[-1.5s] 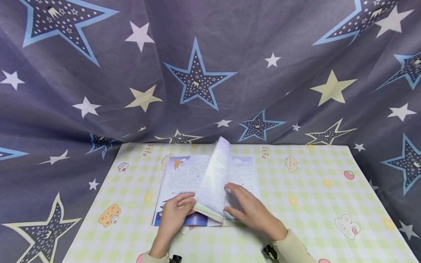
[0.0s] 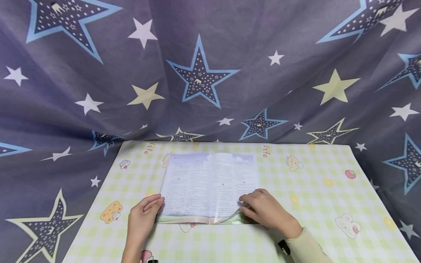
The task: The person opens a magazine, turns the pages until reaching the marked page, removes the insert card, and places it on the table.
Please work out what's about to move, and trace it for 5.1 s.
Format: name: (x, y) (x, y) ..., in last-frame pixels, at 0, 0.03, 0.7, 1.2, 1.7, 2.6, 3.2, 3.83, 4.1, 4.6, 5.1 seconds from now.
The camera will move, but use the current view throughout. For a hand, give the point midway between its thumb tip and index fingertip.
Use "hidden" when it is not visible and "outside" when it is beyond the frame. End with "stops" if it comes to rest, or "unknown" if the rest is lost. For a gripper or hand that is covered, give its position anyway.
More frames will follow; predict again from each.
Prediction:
left hand: (157, 195) (158, 195) (178, 193) (205, 194) (192, 195) (151, 194) (158, 193) (176, 191) (189, 189) (205, 191) (169, 194)
right hand: (234, 204) (235, 203) (237, 188) (220, 192) (221, 191) (214, 211) (231, 203) (238, 186) (230, 186) (220, 194) (218, 200)

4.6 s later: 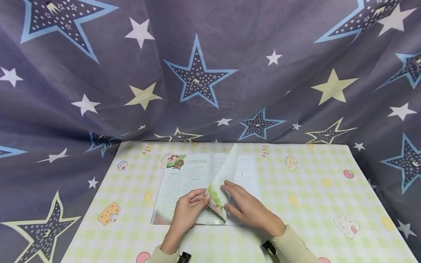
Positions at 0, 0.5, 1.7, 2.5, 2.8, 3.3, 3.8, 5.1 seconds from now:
left hand: (203, 192) (167, 195) (159, 195) (177, 192) (189, 190) (204, 192) (194, 194) (153, 196)
right hand: (218, 195) (216, 201) (228, 206) (235, 189) (225, 190) (218, 193) (218, 193) (224, 208)

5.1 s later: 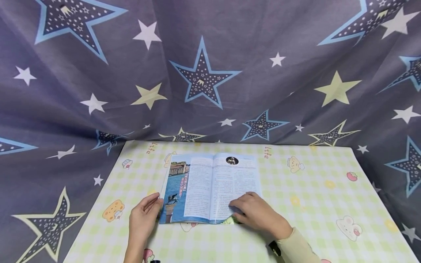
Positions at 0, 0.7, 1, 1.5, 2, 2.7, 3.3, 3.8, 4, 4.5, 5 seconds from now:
left hand: (157, 194) (177, 191) (195, 190) (211, 191) (194, 190) (158, 198) (155, 195) (161, 193) (167, 193) (191, 189) (209, 189)
right hand: (227, 208) (243, 188) (234, 188) (223, 192) (224, 192) (212, 211) (220, 213) (240, 202) (243, 195) (235, 184) (223, 188)

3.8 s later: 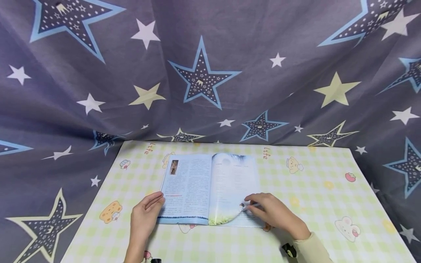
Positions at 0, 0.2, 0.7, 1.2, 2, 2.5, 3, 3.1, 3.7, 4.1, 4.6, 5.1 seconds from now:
left hand: (159, 194) (165, 194) (190, 191) (208, 190) (171, 196) (155, 201) (150, 201) (150, 200) (154, 197) (171, 195) (201, 192) (218, 193)
right hand: (239, 203) (242, 196) (234, 185) (222, 189) (218, 194) (212, 208) (214, 213) (216, 213) (238, 208) (243, 192) (231, 188) (225, 189)

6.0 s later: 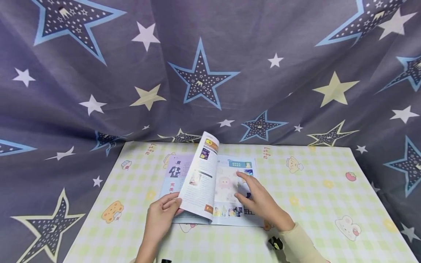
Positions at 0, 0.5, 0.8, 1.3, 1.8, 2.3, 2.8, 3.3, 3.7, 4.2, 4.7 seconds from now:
white card with pink cartoon: (227, 186) (227, 186) (227, 186) (227, 186) (226, 184) (225, 185) (227, 185) (234, 184) (250, 185) (278, 188) (289, 189)
left hand: (176, 196) (156, 200) (153, 201) (153, 199) (158, 198) (163, 197) (166, 196) stops
right hand: (230, 182) (228, 171) (225, 169) (225, 170) (224, 173) (225, 172) (230, 169) (238, 165) (252, 165) (279, 168) (289, 169)

